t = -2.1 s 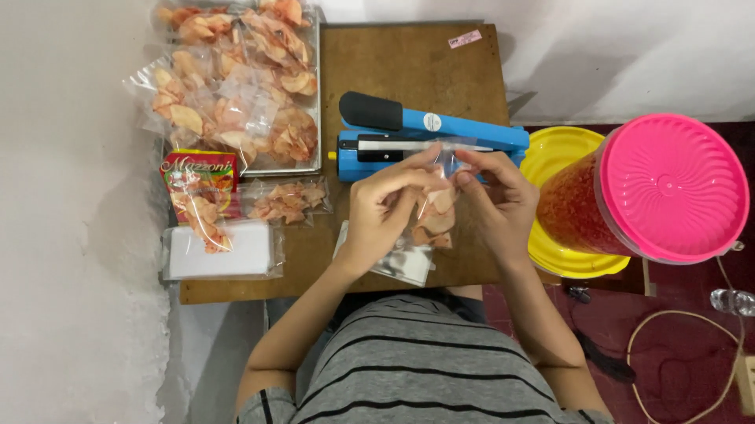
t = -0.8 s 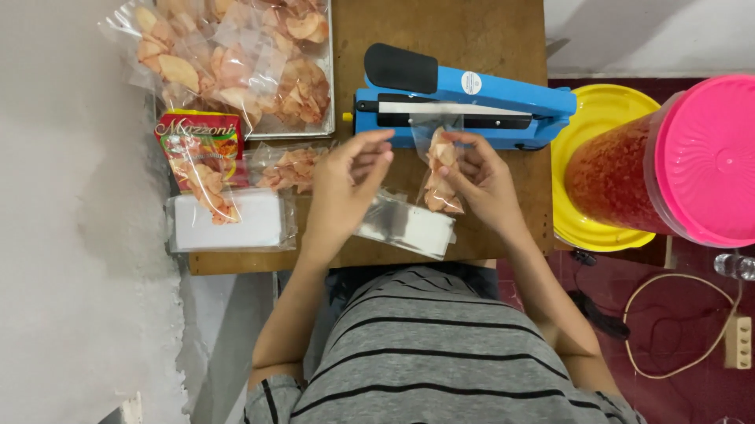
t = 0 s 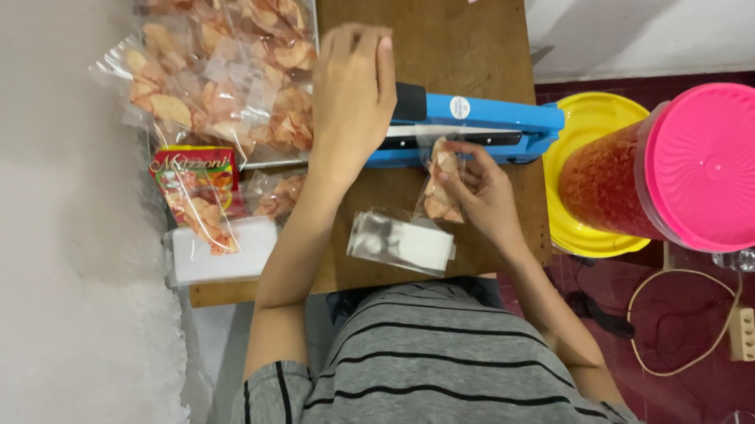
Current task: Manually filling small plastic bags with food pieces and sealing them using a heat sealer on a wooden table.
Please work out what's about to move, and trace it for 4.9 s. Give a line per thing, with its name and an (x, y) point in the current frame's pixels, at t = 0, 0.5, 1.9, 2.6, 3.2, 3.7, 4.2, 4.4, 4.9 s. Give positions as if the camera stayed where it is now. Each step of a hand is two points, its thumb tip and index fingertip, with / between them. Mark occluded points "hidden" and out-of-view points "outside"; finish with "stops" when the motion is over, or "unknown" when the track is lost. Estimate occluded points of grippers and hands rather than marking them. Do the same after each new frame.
blue heat sealer: (455, 130) (445, 128) (441, 132) (440, 132) (453, 130) stops
small clear bag of chips: (444, 177) (437, 176) (435, 177) (435, 174) (435, 174) (391, 177) (286, 145) (278, 118) (278, 104)
left hand: (380, 42)/(387, 38) (370, 61)/(377, 65) (357, 79)/(370, 73) (359, 79)/(369, 71) (365, 48)/(380, 10) (291, 167)/(289, 140) (270, 168)/(255, 150) (269, 135)/(252, 130) (271, 122)/(249, 110)
right hand: (439, 174)/(443, 149) (437, 171)/(438, 159) (431, 166)/(432, 154) (430, 166)/(430, 156) (436, 178)/(435, 173) (393, 202)/(387, 204) (284, 169)/(275, 174) (282, 164)/(261, 142) (281, 157)/(258, 125)

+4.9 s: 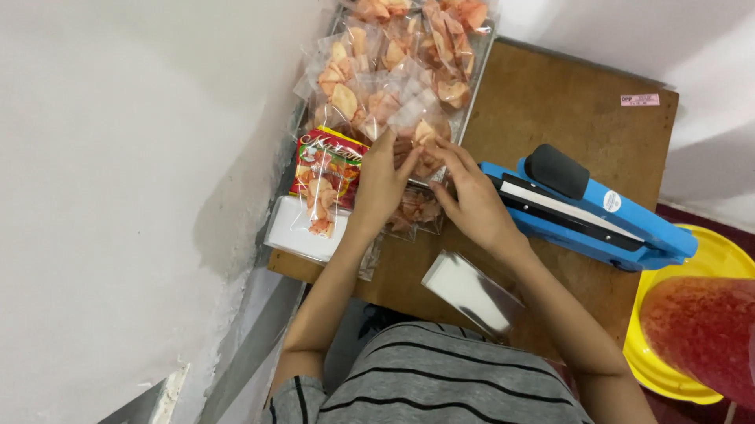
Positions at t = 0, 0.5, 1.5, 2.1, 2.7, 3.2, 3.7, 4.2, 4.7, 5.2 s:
blue heat sealer: (590, 217) (590, 217) (596, 221) (590, 227) (576, 226) stops
small clear bag of chips: (413, 210) (413, 210) (413, 210) (413, 210) (413, 210) (413, 210) (413, 210) (383, 201) (388, 214) (485, 236)
left hand: (426, 150)/(412, 132) (484, 156)/(469, 116) (601, 214)/(629, 206) (589, 219)/(615, 219) (590, 219)/(654, 192) (354, 221)/(373, 204) (368, 223)/(359, 191) (367, 211)/(361, 181) (379, 215)/(379, 189) (506, 262)/(495, 204)
right hand: (429, 185)/(424, 151) (622, 190)/(618, 184) (628, 230)/(644, 208) (627, 239)/(647, 215) (640, 238)/(645, 214) (482, 279)/(471, 258) (386, 231)/(374, 199) (392, 219)/(382, 180) (390, 211)/(385, 204) (511, 251)/(524, 239)

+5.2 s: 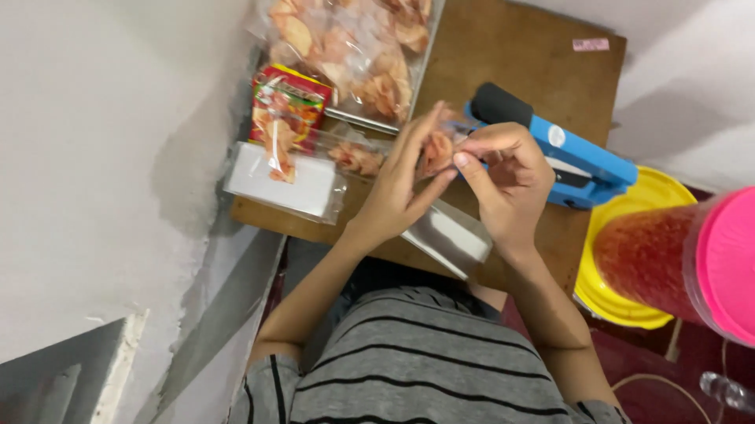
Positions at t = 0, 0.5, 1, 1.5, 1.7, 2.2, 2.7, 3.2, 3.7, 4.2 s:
small clear bag of chips: (438, 148) (502, 191) (496, 202) (481, 201) (467, 201) (449, 201) (424, 194) (439, 200) (487, 198) (500, 192)
left hand: (457, 169)/(441, 104) (512, 188)/(534, 148) (506, 178)/(541, 160) (495, 175)/(524, 160) (471, 176)/(500, 164) (460, 197)/(464, 176) (438, 182)/(433, 152) (443, 173)/(447, 147) (470, 165)/(478, 162) (561, 117)/(575, 115)
right hand: (459, 152)/(470, 139) (533, 174)/(544, 162) (549, 178)/(554, 178) (515, 195)/(540, 165) (502, 183)/(501, 174) (474, 178)/(473, 167) (433, 187)/(437, 157) (443, 217)/(451, 173) (498, 206)/(517, 167) (517, 199)/(530, 170)

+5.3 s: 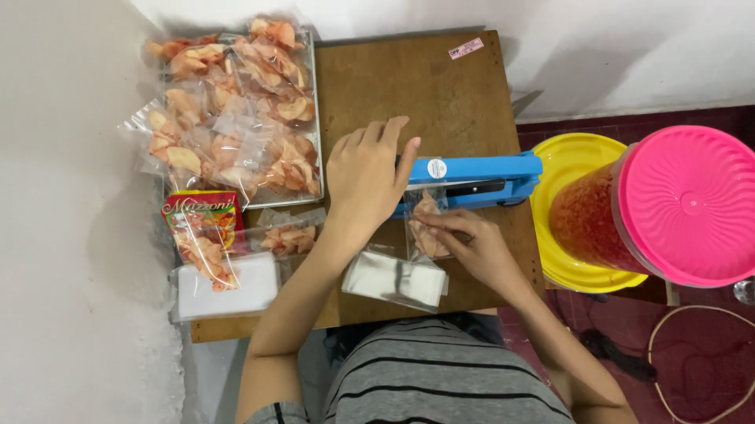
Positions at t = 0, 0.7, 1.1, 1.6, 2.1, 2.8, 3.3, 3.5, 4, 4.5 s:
small clear bag of chips: (427, 224) (425, 215) (422, 216) (422, 217) (423, 217) (425, 221) (420, 223) (405, 234) (377, 246) (338, 254)
left hand: (416, 141)/(404, 124) (403, 151)/(387, 147) (402, 149)/(381, 143) (404, 153)/(386, 146) (407, 152)/(389, 146) (405, 155)/(393, 141) (375, 197)/(387, 167) (309, 224)/(338, 186) (363, 275)/(335, 211) (290, 260)/(297, 232)
right hand: (429, 228)/(417, 214) (425, 223)/(414, 210) (418, 223)/(408, 205) (420, 227)/(409, 208) (425, 227)/(414, 207) (423, 232)/(410, 212) (422, 237)/(411, 215) (404, 259)/(391, 240) (384, 270)/(367, 270) (343, 283)/(325, 278)

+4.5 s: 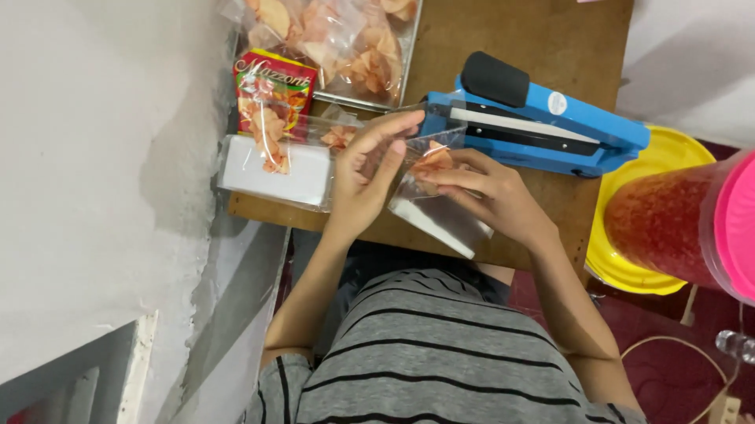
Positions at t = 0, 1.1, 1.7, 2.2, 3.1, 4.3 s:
small clear bag of chips: (431, 160) (344, 68) (340, 87) (340, 94) stops
small clear bag of chips: (268, 135) (268, 135) (268, 135) (270, 116) (287, 129) (509, 172)
left hand: (405, 141)/(419, 113) (292, 56)/(289, 10) (309, 72)/(293, 13) (216, 109)/(199, 84) (273, 142)/(244, 120) (542, 162)/(525, 173)
right hand: (434, 189)/(420, 177) (335, 82)/(320, 68) (332, 71)/(306, 47) (310, 97)/(294, 95) (289, 136)/(285, 83) (580, 164)/(587, 168)

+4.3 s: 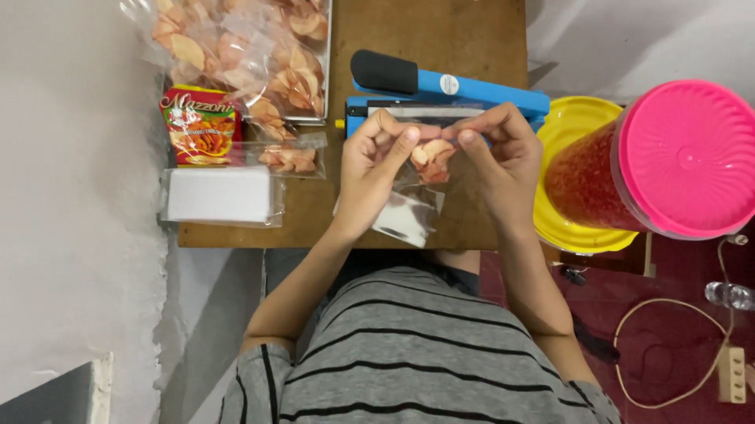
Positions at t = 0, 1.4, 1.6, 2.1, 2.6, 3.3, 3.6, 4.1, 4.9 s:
blue heat sealer: (446, 101) (446, 101) (446, 101) (447, 107) (438, 116) (437, 116) (438, 115) (437, 116) (444, 88)
small clear bag of chips: (432, 153) (414, 160) (426, 160) (429, 156) (427, 155) (427, 152) stops
left hand: (420, 127)/(411, 140) (314, 103)/(308, 96) (335, 87)/(338, 76) (412, 20)/(399, 9) (394, 46)/(384, 55) (397, 54)/(384, 62) (398, 53)/(388, 61) (392, 61)/(385, 64) (396, 14)/outside
right hand: (463, 125)/(471, 128) (406, 167)/(408, 133) (419, 163)/(421, 134) (427, 154)/(425, 127) (426, 151)/(422, 124) (419, 150)/(411, 134) (415, 148)/(407, 132) (417, 150)/(409, 137) (434, 149)/(424, 142)

